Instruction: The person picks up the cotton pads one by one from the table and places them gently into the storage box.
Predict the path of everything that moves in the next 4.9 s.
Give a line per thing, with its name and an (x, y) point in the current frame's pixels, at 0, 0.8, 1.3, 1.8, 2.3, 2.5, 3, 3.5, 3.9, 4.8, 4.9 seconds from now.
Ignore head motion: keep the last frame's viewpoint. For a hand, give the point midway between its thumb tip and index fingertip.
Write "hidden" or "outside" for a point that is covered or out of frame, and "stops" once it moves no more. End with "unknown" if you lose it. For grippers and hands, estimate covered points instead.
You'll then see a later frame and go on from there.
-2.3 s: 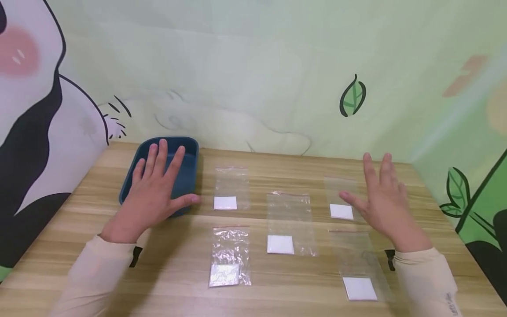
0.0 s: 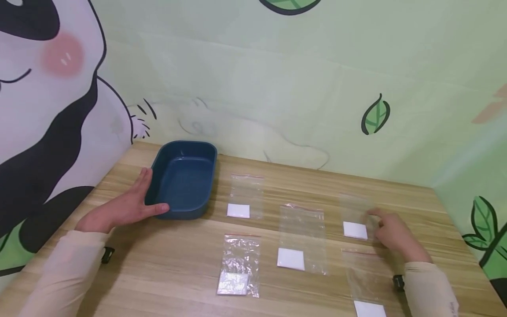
small clear zip bag with white cotton pad: (358, 217) (364, 214) (363, 216) (362, 209) (344, 203) (330, 195) (289, 179) (255, 174) (230, 170) (182, 160) (187, 169)
right hand: (361, 217) (362, 212) (357, 212) (358, 206) (343, 196) (332, 189) (295, 172) (263, 168) (242, 165) (195, 156) (195, 162)

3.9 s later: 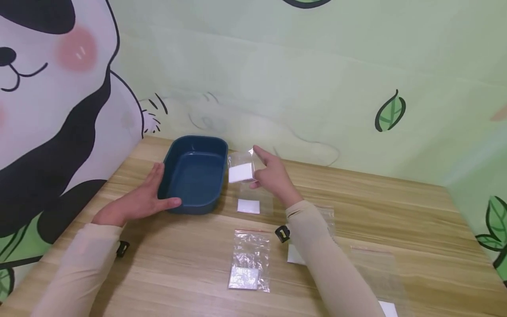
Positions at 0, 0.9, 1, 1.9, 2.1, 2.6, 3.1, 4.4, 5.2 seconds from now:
small clear zip bag with white cotton pad: (242, 166) (195, 156) (199, 165) (188, 176) (188, 177) (188, 179) (189, 179) (193, 178) (193, 178)
right hand: (252, 161) (206, 152) (206, 158) (194, 173) (196, 169) (200, 167) (199, 165) (289, 177) (345, 215)

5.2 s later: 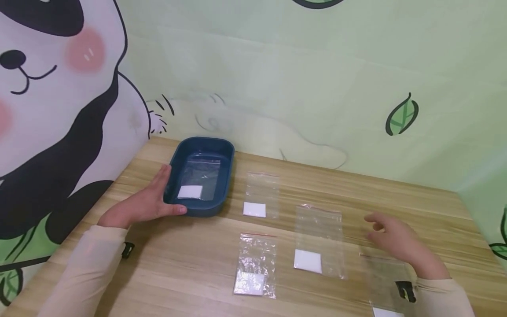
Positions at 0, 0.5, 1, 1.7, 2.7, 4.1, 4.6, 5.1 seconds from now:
medium clear zip bag with white cotton pad: (388, 285) (389, 289) (383, 268) (387, 265) (387, 237) (355, 200) (315, 184) (282, 173)
right hand: (353, 220) (376, 247) (374, 232) (371, 232) (378, 216) (355, 184) (318, 170) (288, 162)

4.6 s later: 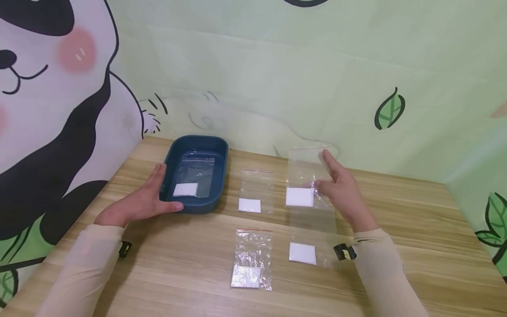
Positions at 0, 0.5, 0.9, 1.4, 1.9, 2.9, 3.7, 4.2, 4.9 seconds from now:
medium clear zip bag with white cotton pad: (308, 178) (276, 169) (256, 161) (234, 161) (214, 165) (196, 173) (192, 175) stops
right hand: (311, 165) (282, 158) (263, 151) (243, 152) (224, 155) (205, 161) (204, 163) (204, 160) (224, 155)

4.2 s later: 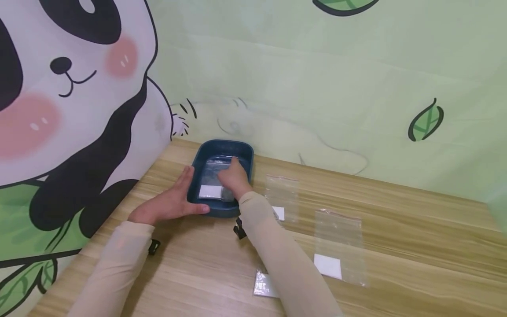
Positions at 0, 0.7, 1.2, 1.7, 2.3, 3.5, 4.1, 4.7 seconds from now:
large clear zip bag with white cotton pad: (340, 247) (340, 247) (340, 247) (340, 247) (340, 247) (353, 240) (354, 230) (352, 225)
right hand: (229, 164) (251, 159) (286, 180) (323, 197) (348, 223) (349, 221) (346, 214) (341, 216)

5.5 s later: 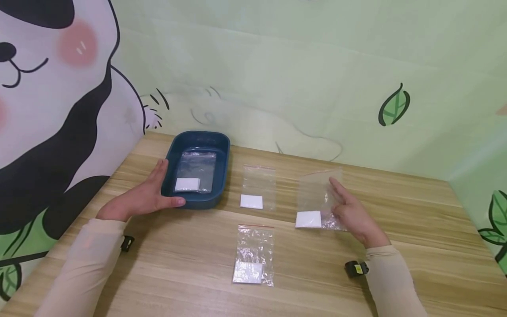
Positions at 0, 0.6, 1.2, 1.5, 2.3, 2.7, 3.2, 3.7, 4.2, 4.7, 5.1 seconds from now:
large clear zip bag with white cotton pad: (322, 200) (323, 196) (327, 193) (324, 188) (282, 162) (265, 157) (249, 154) (234, 154) (220, 157) (207, 160) (200, 164)
right hand: (323, 190) (330, 186) (336, 182) (332, 178) (294, 155) (279, 150) (263, 147) (247, 147) (235, 150) (224, 153) (216, 154)

